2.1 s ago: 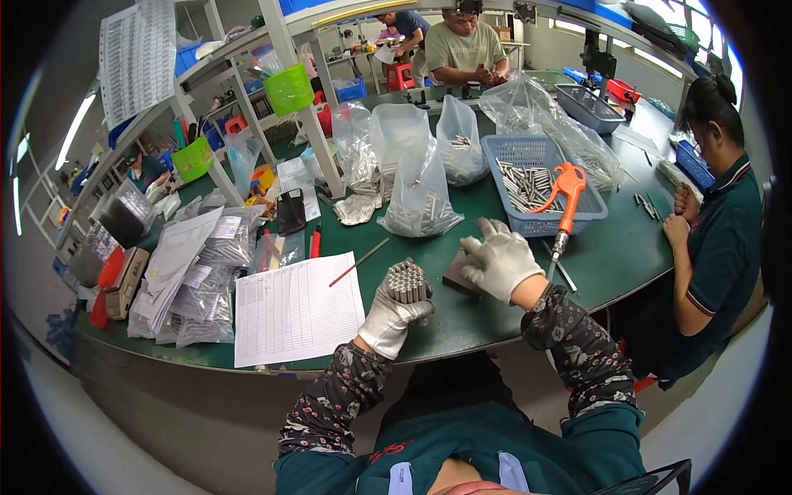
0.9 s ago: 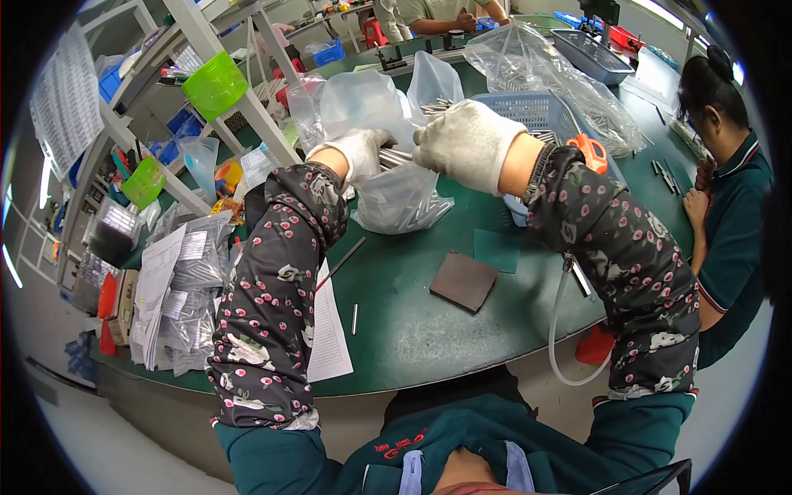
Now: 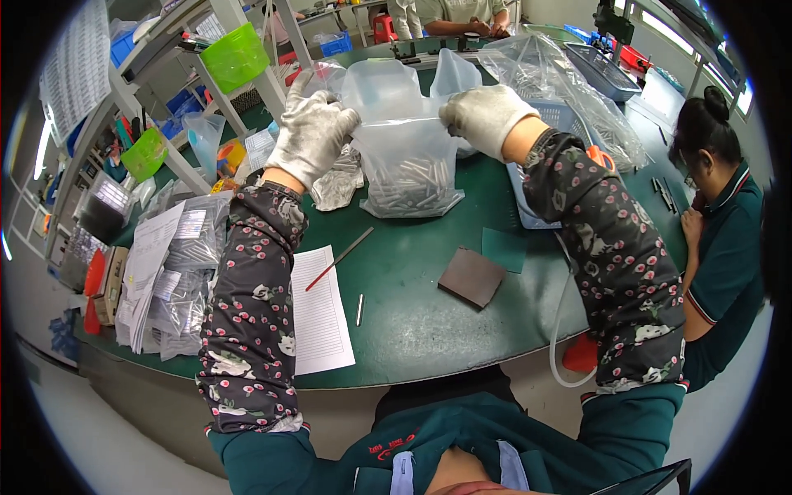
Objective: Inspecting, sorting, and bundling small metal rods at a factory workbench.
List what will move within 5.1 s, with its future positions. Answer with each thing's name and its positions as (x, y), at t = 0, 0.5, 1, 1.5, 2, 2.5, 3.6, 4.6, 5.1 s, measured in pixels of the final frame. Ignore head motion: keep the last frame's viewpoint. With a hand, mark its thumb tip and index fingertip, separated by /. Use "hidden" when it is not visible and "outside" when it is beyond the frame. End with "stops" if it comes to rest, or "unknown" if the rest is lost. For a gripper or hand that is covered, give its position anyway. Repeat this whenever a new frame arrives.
single metal rod: (360, 309) (360, 309) (389, 281) (430, 294) (483, 280) (479, 275) hidden hidden hidden
brown sanding block: (471, 277) (471, 277) (471, 277) (471, 277) (468, 268) (457, 279) (443, 273) (446, 266) (441, 275)
left hand: (340, 130)/(348, 125) (345, 245)/(349, 235) (385, 284)/(378, 276) (427, 292)/(421, 279) (438, 286)/(450, 231) (451, 291)/(444, 257) (453, 278)/(448, 251) stops
right hand: (460, 129)/(455, 125) (524, 343)/(513, 326) (477, 311)/(480, 295) (423, 299)/(427, 283) (472, 279)/(484, 266) (477, 266)/(480, 259) (454, 250)/(462, 250) (452, 244)/(460, 244) (444, 255)/(455, 255)

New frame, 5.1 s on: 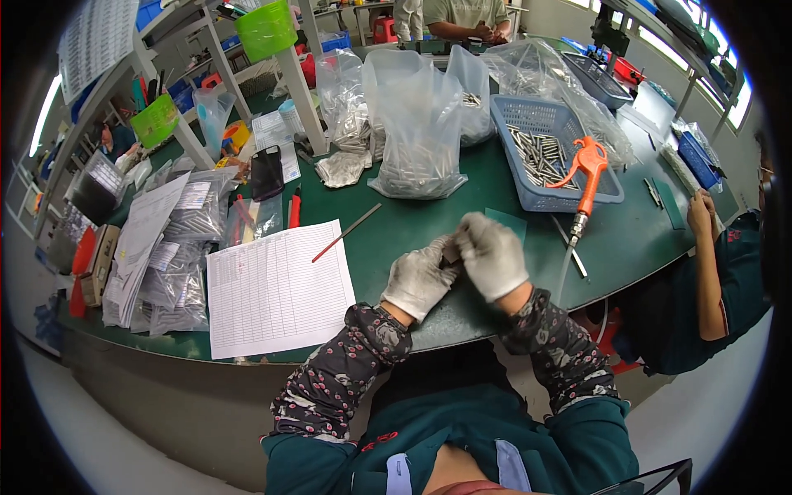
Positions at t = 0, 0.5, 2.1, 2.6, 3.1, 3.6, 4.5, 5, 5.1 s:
single metal rod: hidden hidden (492, 206) (485, 235) (458, 236) (430, 90) hidden hidden hidden
brown sanding block: (450, 254) (460, 247) (454, 232) (411, 226) (408, 225) (422, 224) hidden hidden hidden
left hand: (460, 263)/(451, 235) (455, 261)/(453, 237) (445, 248)/(439, 223) (410, 251)/(409, 212) (479, 253)/(460, 219) (428, 232)/(420, 211) (487, 202)/(501, 172) (508, 189)/(533, 170) (511, 189)/(534, 172)
right hand: (455, 233)/(464, 234) (460, 226)/(467, 226) (480, 208)/(485, 211) (485, 226)/(482, 225) (463, 239)/(460, 236) (439, 91)/(435, 89) (593, 237)/(591, 241) (590, 259)/(589, 260) (592, 263)/(591, 264)

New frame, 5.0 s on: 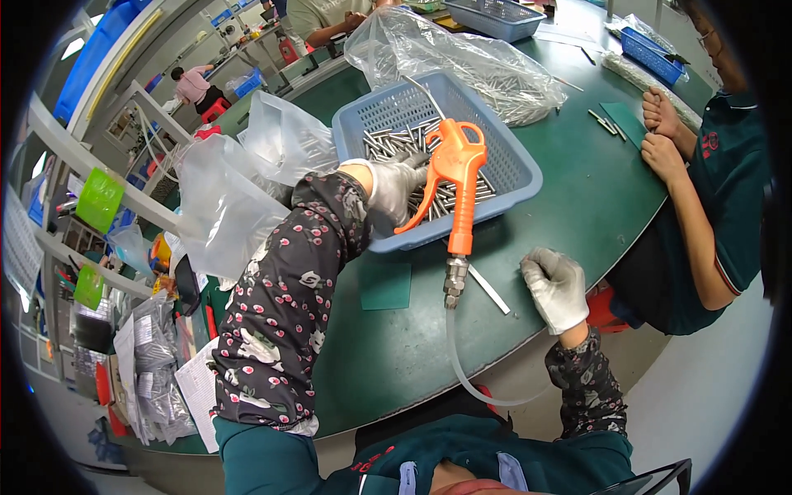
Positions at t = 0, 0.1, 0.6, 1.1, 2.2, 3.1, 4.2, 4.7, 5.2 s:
left hand: (403, 211)/(428, 171) (410, 206)/(433, 171) (409, 197)/(417, 171) (440, 213)/(451, 187) (464, 204)/(464, 200) (405, 196)/(416, 186) (418, 196)/(415, 191) (421, 190)/(421, 179) (432, 196)/(433, 186)
right hand: (528, 266)/(528, 264) (530, 270)/(531, 270) (528, 276)/(530, 276) (528, 279)/(531, 280) (525, 279)/(529, 283) (530, 274)/(531, 275) (524, 281)/(528, 284) stops

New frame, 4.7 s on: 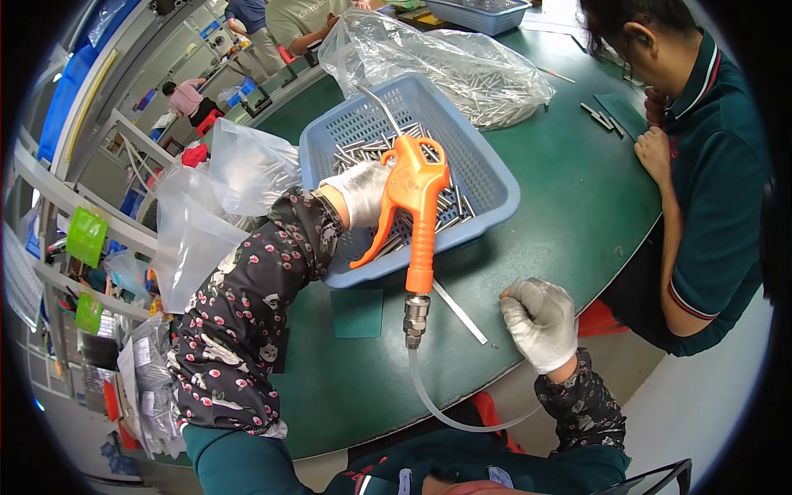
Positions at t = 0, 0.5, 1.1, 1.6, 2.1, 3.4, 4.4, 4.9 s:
handful of metal rods: hidden hidden hidden hidden (323, 181) (330, 383) (343, 386) (337, 378)
left hand: (392, 206)/(393, 195) (404, 212)/(405, 202) (411, 200)/(414, 189) (395, 201)/(399, 188) (344, 198)/(334, 166) (357, 418)/(325, 351) (355, 391)/(350, 365) (366, 413)/(325, 364)
right hand: (505, 302)/(511, 306) (502, 304)/(508, 309) (502, 300)/(506, 304) (505, 293)/(508, 296) (508, 278)/(511, 275) (357, 397)/(352, 379) (392, 370)/(394, 364) (364, 368)/(366, 360)

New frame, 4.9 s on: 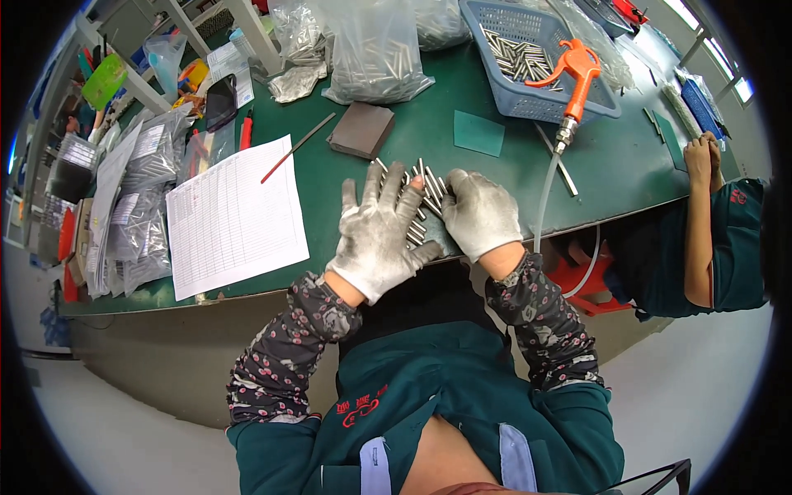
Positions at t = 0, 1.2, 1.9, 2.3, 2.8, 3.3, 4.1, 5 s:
handful of metal rods: (418, 202) (436, 198) (444, 206) (438, 205) (439, 203) (442, 204) (445, 208) (417, 207)
left hand: (432, 250)/(418, 179) (449, 230)/(436, 165) (433, 231)/(434, 180) (414, 226)/(427, 175) (426, 215)/(416, 196) (425, 218)/(416, 204) (434, 220)/(458, 209) (405, 245)/(405, 190)
right hand: (452, 198)/(455, 192) (453, 189)/(449, 169) (459, 231)/(463, 189) (438, 227)/(443, 179) (450, 230)/(461, 193) (452, 231)/(463, 194) (460, 242)/(467, 200) (438, 224)/(435, 196)

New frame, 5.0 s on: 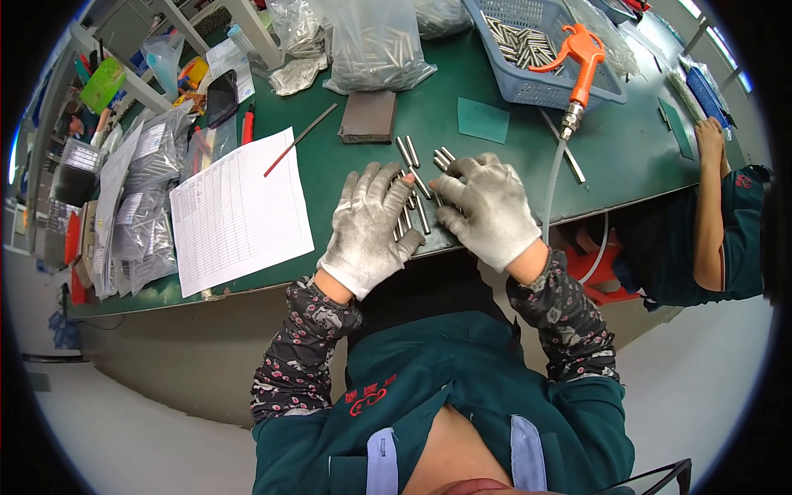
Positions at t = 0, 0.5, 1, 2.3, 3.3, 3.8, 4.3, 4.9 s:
handful of metal rods: (422, 196) (420, 198) (415, 200) (398, 212) (404, 207) (406, 205) (407, 205) (412, 202)
left hand: (411, 235)/(409, 178) (420, 239)/(408, 178) (402, 233)/(398, 179) (385, 259)/(356, 212) (359, 267)/(350, 218) (354, 257)/(349, 217) (343, 236)/(353, 221) (352, 228)/(351, 203)
right hand: (444, 212)/(440, 184) (443, 197)/(455, 197) (428, 226)/(437, 213) (408, 233)/(397, 205) (386, 245)/(373, 232) (397, 251)/(402, 239) (397, 241)/(408, 230) (397, 257)/(375, 235)

